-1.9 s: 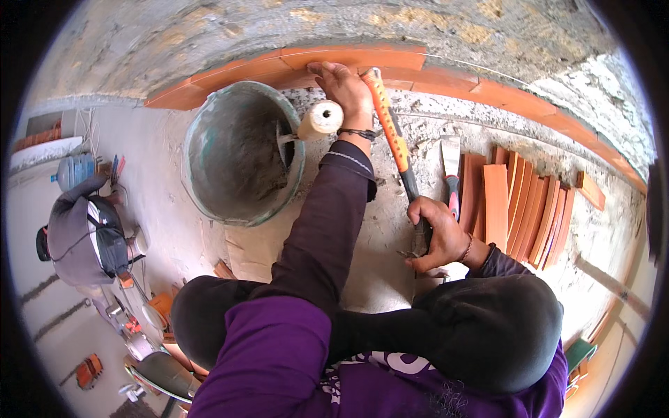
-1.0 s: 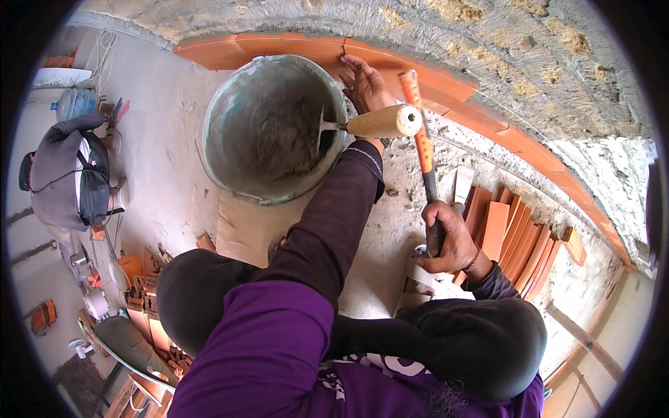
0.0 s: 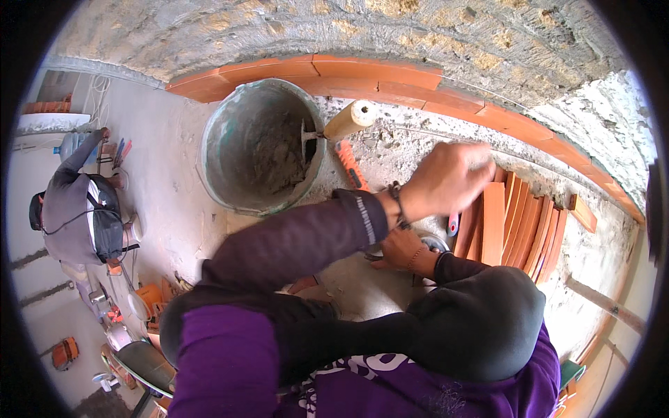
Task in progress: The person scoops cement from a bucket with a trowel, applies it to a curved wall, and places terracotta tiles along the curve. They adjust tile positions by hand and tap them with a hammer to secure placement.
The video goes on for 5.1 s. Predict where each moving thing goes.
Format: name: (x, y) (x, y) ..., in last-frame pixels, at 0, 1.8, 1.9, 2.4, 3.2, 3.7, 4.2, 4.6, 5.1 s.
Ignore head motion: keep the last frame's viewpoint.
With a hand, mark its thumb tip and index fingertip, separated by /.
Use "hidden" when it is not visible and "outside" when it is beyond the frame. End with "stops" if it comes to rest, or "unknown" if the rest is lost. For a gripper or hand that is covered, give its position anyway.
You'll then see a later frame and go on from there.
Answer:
orange-handled claw hammer: (356, 179) (362, 225) stops
green cement bucket: (262, 147) (266, 149) (268, 150) (259, 152) (256, 152) (262, 149) (244, 169) stops
wooden-handled trowel: (321, 134) (484, 167) (480, 164) (474, 147) (470, 159) (432, 172) (350, 131) (308, 140) (300, 132)
left hand: (490, 167)/(479, 165) (201, 175)/(220, 161) (201, 175)/(221, 162) (191, 176)/(213, 163) (191, 176)/(210, 163) (191, 176)/(211, 162) (197, 187)/(216, 168) (208, 188)/(222, 181) (207, 190)/(220, 181)
right hand: (376, 258)/(375, 231) (490, 195)/(490, 209) (485, 185)/(484, 203) (486, 163)/(490, 184) (496, 174)/(488, 191) (463, 197)/(457, 207) (391, 161)/(391, 152) (345, 165)/(340, 157) (325, 170)/(324, 158)

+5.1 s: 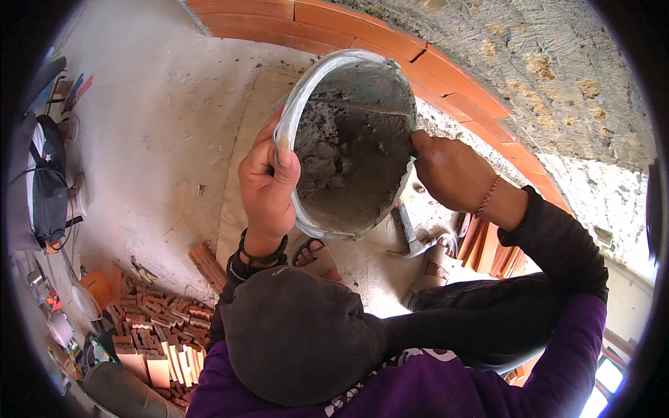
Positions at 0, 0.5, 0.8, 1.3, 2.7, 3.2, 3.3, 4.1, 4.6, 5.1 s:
green cement bucket: (346, 144) (352, 147) (347, 145) (320, 139) (340, 147) (342, 150) (339, 149) (298, 135) (257, 130) (410, 141)
wooden-handled trowel: (389, 113) (383, 112) (384, 130) (382, 131) (370, 161) (374, 154) (374, 141) (382, 150) (377, 115) (377, 115)
long terracotta tile: (489, 249) (489, 249) (489, 249) (489, 249) (489, 249) (489, 249) (489, 249) (489, 249) (489, 249) (493, 229)
left hand: (285, 154)/(292, 144) (297, 151)/(297, 168) (278, 151)/(289, 160) (213, 148)/(246, 116) (270, 152)/(290, 126) (277, 163)/(298, 154) (275, 165)/(292, 150) (187, 144)/(225, 121) (159, 144)/(184, 140) outside
right hand: (423, 166)/(420, 153) (419, 163)/(417, 151) (422, 170)/(418, 158) (421, 178)/(423, 161) (405, 198)/(406, 191) (408, 192)/(409, 184) (409, 190)/(408, 180) (420, 174)/(429, 164) (486, 208)/(489, 201) (479, 238)/(494, 232)

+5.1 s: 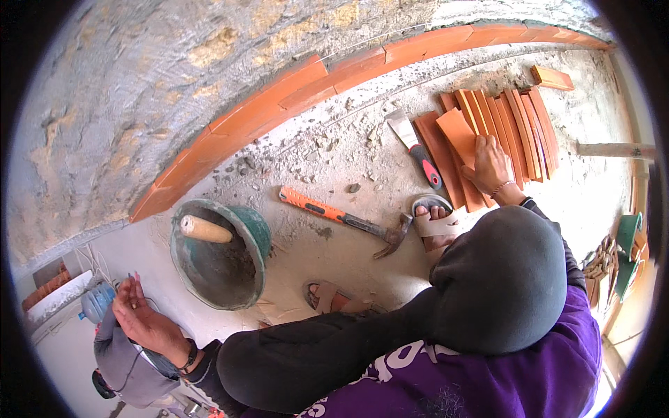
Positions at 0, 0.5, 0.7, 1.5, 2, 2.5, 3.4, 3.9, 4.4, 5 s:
long terracotta tile: (466, 149) (419, 72) (391, 57) (384, 46) (384, 39) (385, 39) (385, 40) (382, 41) (385, 40) (415, 49)
left hand: (120, 308)/(124, 287) (341, 156)/(336, 149) (350, 93)/(342, 97) (334, 65)/(334, 72) (336, 66)/(332, 75) (350, 69)/(343, 69) (374, 74)/(353, 62) (377, 59)/(363, 66) (378, 60)/(363, 71) (387, 79)/(359, 59)
right hand: (468, 166)/(481, 145) (420, 64)/(422, 62) (392, 48)/(400, 61) (378, 37)/(394, 48) (375, 39)/(388, 53) (404, 36)/(428, 29) (404, 36)/(428, 32) (406, 40)/(432, 34) (406, 39)/(433, 31) (424, 56)/(440, 49)

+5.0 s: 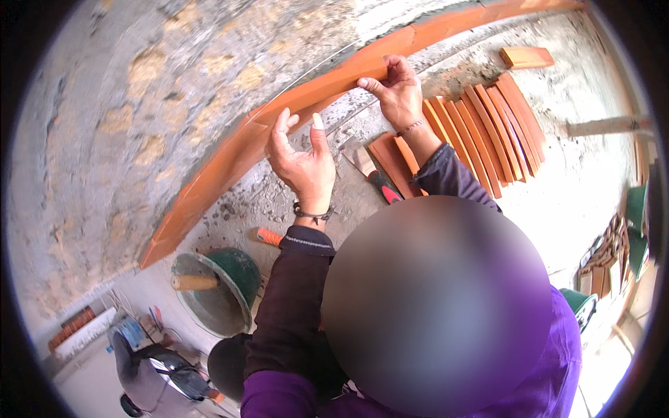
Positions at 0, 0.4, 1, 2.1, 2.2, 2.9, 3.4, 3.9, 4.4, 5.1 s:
long terracotta tile: (326, 88) (379, 97) (339, 115) (303, 83) (303, 84) (300, 82) (299, 82) (300, 83) (320, 82) (440, 162)
left hand: (315, 122)/(281, 110) (360, 120)/(347, 109) (300, 111)/(315, 107) (274, 91)/(284, 95) (274, 91)/(284, 96) (282, 93)/(288, 96) (294, 89)/(292, 101) (295, 90)/(293, 102) (284, 105)/(284, 107) (387, 139)/(387, 149)
right hand: (356, 81)/(375, 64) (389, 121)/(404, 58) (396, 111)/(391, 93) (351, 60)/(371, 38) (349, 60)/(370, 39) (344, 56)/(366, 37) (346, 59)/(366, 42) (344, 59)/(365, 41) (361, 62)/(370, 45) (499, 161)/(500, 167)

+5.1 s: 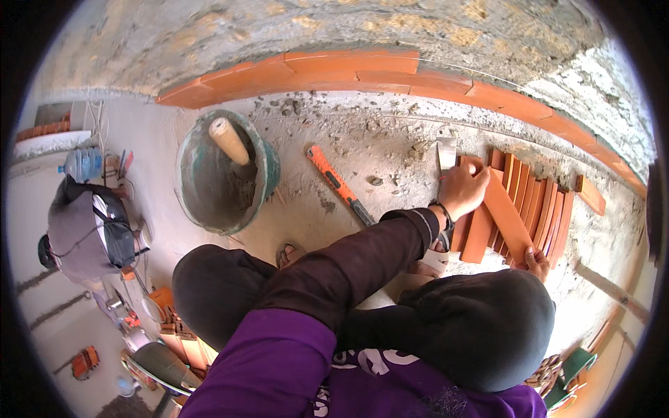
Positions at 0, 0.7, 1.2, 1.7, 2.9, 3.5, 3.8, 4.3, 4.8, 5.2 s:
wooden-handled trowel: (235, 152) (235, 152) (216, 137) (365, 139) (386, 55) (376, 7) (343, 1) (380, 44) (373, 33) (383, 39)
left hand: (487, 166)/(474, 171) (367, 97)/(382, 93) (322, 121)/(333, 90) (296, 135)/(304, 111) (329, 71)/(366, 63) (330, 68)/(373, 62) (334, 64)/(382, 59) (327, 66)/(366, 55) (340, 62)/(369, 56) (347, 62)/(366, 60)
right hand: (528, 246)/(525, 251) (246, 148)/(214, 137) (256, 127)/(245, 110) (434, 135)/(417, 120) (454, 106)/(452, 80) (464, 12)/outside outside (455, 80)/(455, 54) (449, 60)/(461, 32) (465, 88)/(472, 66)

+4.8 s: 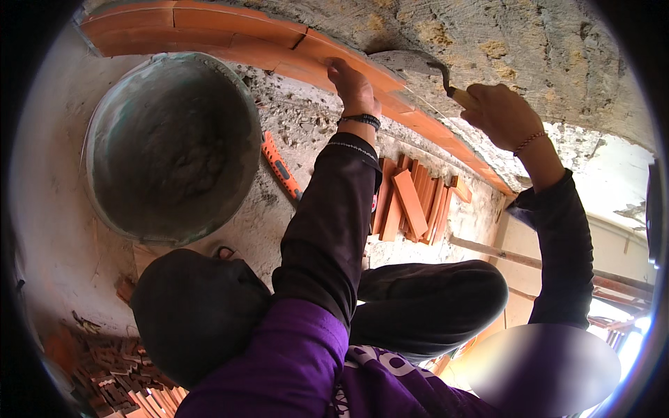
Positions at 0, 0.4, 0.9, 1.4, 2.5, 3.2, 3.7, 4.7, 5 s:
wooden-handled trowel: (426, 71) (425, 77) (433, 77) (450, 129) (423, 145) (401, 138) (390, 128) (287, 193) (255, 166)
long terracotta tile: (355, 61) (353, 63) (352, 65) (351, 69) (326, 84) (295, 105) (313, 136) (202, 247) (197, 241)
left hand: (329, 57)/(340, 60) (333, 60)/(334, 62) (338, 59)/(331, 63) (334, 56)/(325, 66) (306, 84)/(315, 71) (267, 96)/(290, 83) (282, 119)/(312, 110) (150, 217)/(179, 187) (149, 213)/(183, 192)
right hand: (464, 114)/(475, 102) (463, 131)/(468, 119) (468, 133)/(471, 129) (460, 179)/(463, 181) (437, 183)/(423, 189) (419, 170)/(412, 173) (405, 173)/(402, 166) (338, 210)/(345, 189) (305, 197)/(312, 177)

